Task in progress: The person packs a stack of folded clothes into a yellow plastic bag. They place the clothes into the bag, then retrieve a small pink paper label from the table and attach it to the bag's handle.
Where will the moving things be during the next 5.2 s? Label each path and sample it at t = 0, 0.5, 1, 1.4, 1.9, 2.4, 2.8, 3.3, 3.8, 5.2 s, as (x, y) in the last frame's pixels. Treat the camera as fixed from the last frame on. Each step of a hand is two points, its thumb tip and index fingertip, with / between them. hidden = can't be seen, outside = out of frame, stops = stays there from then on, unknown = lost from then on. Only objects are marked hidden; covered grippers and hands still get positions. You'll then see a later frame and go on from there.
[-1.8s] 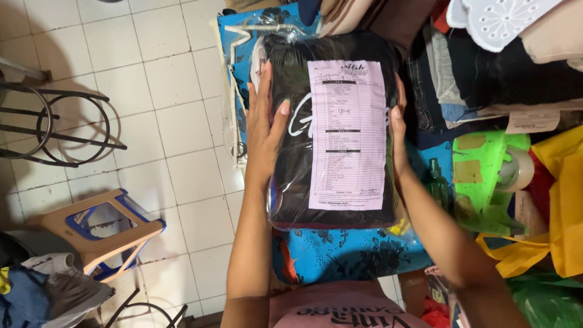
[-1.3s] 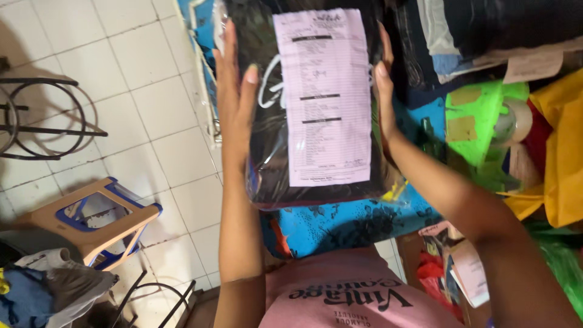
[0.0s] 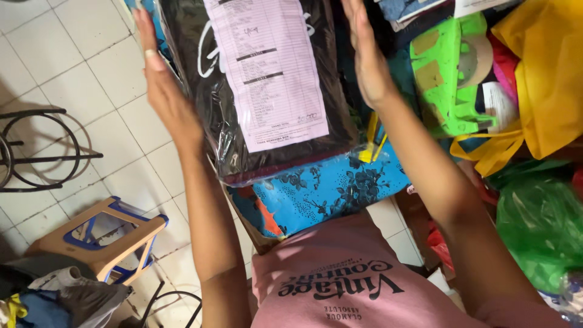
plastic-wrapped stack of folded clothes with pink receipt: (264, 73) (264, 73) (252, 80) (261, 92) (265, 92) (267, 102) stops
left hand: (155, 60)/(147, 20) (179, 144)/(169, 88) (232, 188)/(188, 148) (323, 157)/(326, 142) (347, 135)/(350, 106) (354, 173)/(364, 153) (448, 149)/(449, 120) (446, 130)/(447, 108) (445, 129)/(446, 108) (441, 133)/(449, 109)
right hand: (363, 22)/outside (333, 153)/(344, 95) (363, 158)/(370, 140) (364, 165)/(367, 159) (333, 150)/(337, 148) (358, 169)/(360, 160) (479, 104)/(474, 102) (459, 95)/(463, 95) (467, 107)/(469, 111) (452, 121)/(450, 123)

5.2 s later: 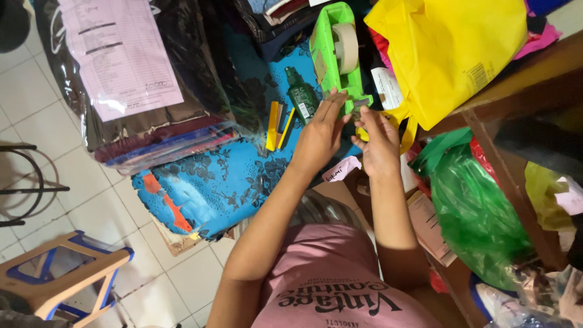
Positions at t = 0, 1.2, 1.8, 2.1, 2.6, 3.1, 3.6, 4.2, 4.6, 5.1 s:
piece of clear tape: (359, 111) (308, 167) (286, 171) (282, 170) (284, 156) (274, 151) (270, 148) (264, 148) (264, 147) (269, 146)
left hand: (347, 119)/(347, 95) (302, 182)/(298, 173) (274, 180)/(268, 176) (277, 180)/(270, 175) (280, 163)/(241, 151) (265, 158)/(261, 148) (264, 157)/(262, 146) (262, 158)/(260, 146) (265, 157)/(259, 146) (267, 164)/(262, 149)
right hand: (367, 111)/(366, 115) (327, 150)/(316, 163) (302, 165)/(301, 162) (291, 176)/(291, 160) (305, 155)/(308, 149) (286, 157)/(287, 150) (277, 150)/(279, 145) (267, 147)/(270, 143) (265, 147)/(267, 139) (275, 143)/(277, 115)

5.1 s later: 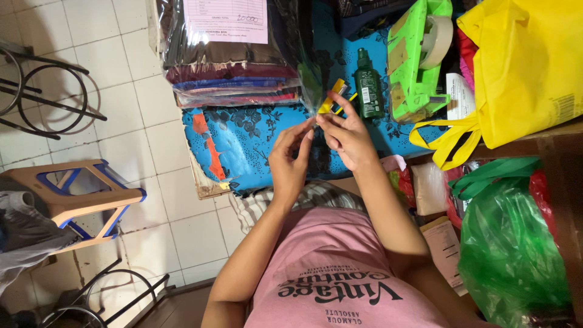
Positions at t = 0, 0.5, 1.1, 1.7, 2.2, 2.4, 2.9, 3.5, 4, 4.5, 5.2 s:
plastic-wrapped stack of folded clothes with pink receipt: (231, 36) (231, 36) (231, 36) (228, 32) (233, 37) (230, 35) (237, 34) (232, 30) (230, 27) (235, 24) (235, 31)
piece of clear tape: (316, 119) (310, 126) (293, 114) (288, 112) (275, 110) (271, 110) (277, 111) (269, 106) (267, 105) (261, 105) hidden
left hand: (311, 135)/(310, 120) (304, 136)/(299, 132) (285, 121)/(280, 116) (279, 118)/(275, 111) (272, 117)/(267, 110) (271, 117)/(265, 110) (272, 117)/(266, 112) (266, 112)/(260, 107) (263, 112)/(260, 106) (265, 100)/(199, 79) (270, 107)/(166, 82)
right hand: (322, 119)/(329, 93) (338, 104)/(348, 87) (329, 111)/(344, 82) (258, 102)/(223, 67) (262, 105)/(232, 69) (269, 128)/(238, 81) (285, 116)/(285, 106) (278, 110)/(280, 105) (275, 108)/(274, 99) (271, 109)/(271, 96) (274, 118)/(289, 95)

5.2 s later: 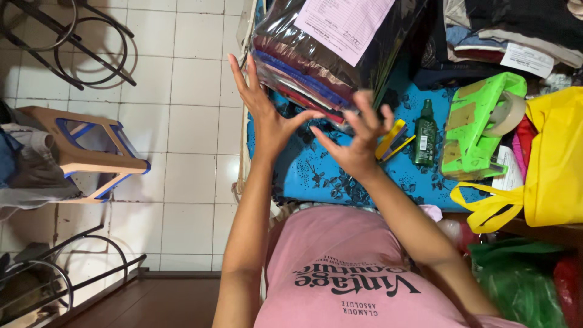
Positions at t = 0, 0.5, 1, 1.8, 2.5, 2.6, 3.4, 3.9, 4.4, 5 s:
plastic-wrapped stack of folded clothes with pink receipt: (335, 41) (331, 42) (330, 36) (330, 36) (329, 32) (334, 28) (315, 59) (305, 68) (294, 71) (304, 62)
left hand: (324, 118)/(244, 60) (334, 127)/(264, 63) (228, 72)/(212, 50) (261, 116)/(266, 97) (329, 52)/(310, 12) (316, 50)/(300, 9) (216, 96)/(228, 85) (249, 129)/(230, 109) (185, 104)/(164, 95) (253, 83)/(226, 70)
right hand: (319, 129)/(350, 114) (368, 148)/(427, 130) (370, 132)/(401, 104) (428, 93)/(430, 73) (344, 29)/outside (331, 39)/outside (348, 114)/(381, 63) (401, 10)/(391, 3) (430, 71)/(414, 69) (388, 88)/(392, 75)

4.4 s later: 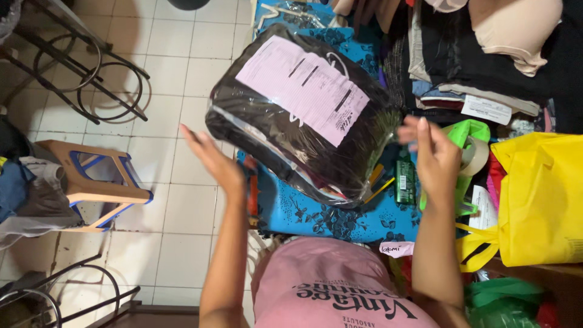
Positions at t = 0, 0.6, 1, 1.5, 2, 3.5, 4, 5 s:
plastic-wrapped stack of folded clothes with pink receipt: (302, 114) (312, 107) (318, 101) (318, 99) (318, 85) (334, 89) stops
left hand: (204, 139)/(185, 130) (266, 123)/(242, 110) (253, 125)/(253, 108) (291, 156)/(270, 126) (319, 166)/(278, 116) (468, 232)/(472, 213) (464, 229)/(469, 209) (466, 229)/(469, 208)
right hand: (422, 121)/(409, 118) (386, 133)/(389, 121) (383, 144)/(383, 119) (332, 174)/(349, 145) (332, 168)/(360, 119) (485, 218)/(488, 222) (488, 213)/(492, 221) (480, 238)/(478, 241)

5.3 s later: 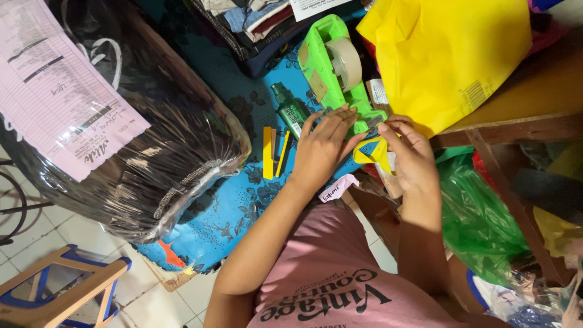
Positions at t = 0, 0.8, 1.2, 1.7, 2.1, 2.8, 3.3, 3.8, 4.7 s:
plastic-wrapped stack of folded clothes with pink receipt: (108, 114) (108, 114) (108, 114) (108, 114) (108, 114) (112, 128) (114, 123) (119, 122) (109, 124)
piece of clear tape: (376, 123) (339, 155) (275, 189) (240, 207) (207, 192) (202, 184) (198, 182) (196, 177) (182, 182)
left hand: (363, 137)/(354, 115) (334, 171)/(330, 150) (270, 205)/(266, 200) (241, 219)/(215, 209) (212, 214)/(139, 225) (209, 218)/(134, 227) (204, 194)/(176, 187) (197, 187)/(180, 185) (190, 190)/(136, 191)
right hand: (384, 129)/(385, 124) (358, 145)/(348, 150) (289, 179)/(284, 160) (251, 203)/(247, 198) (213, 192)/(212, 184) (208, 183)/(207, 171) (203, 175)/(205, 173) (198, 174)/(202, 167) (190, 169)/(202, 136)

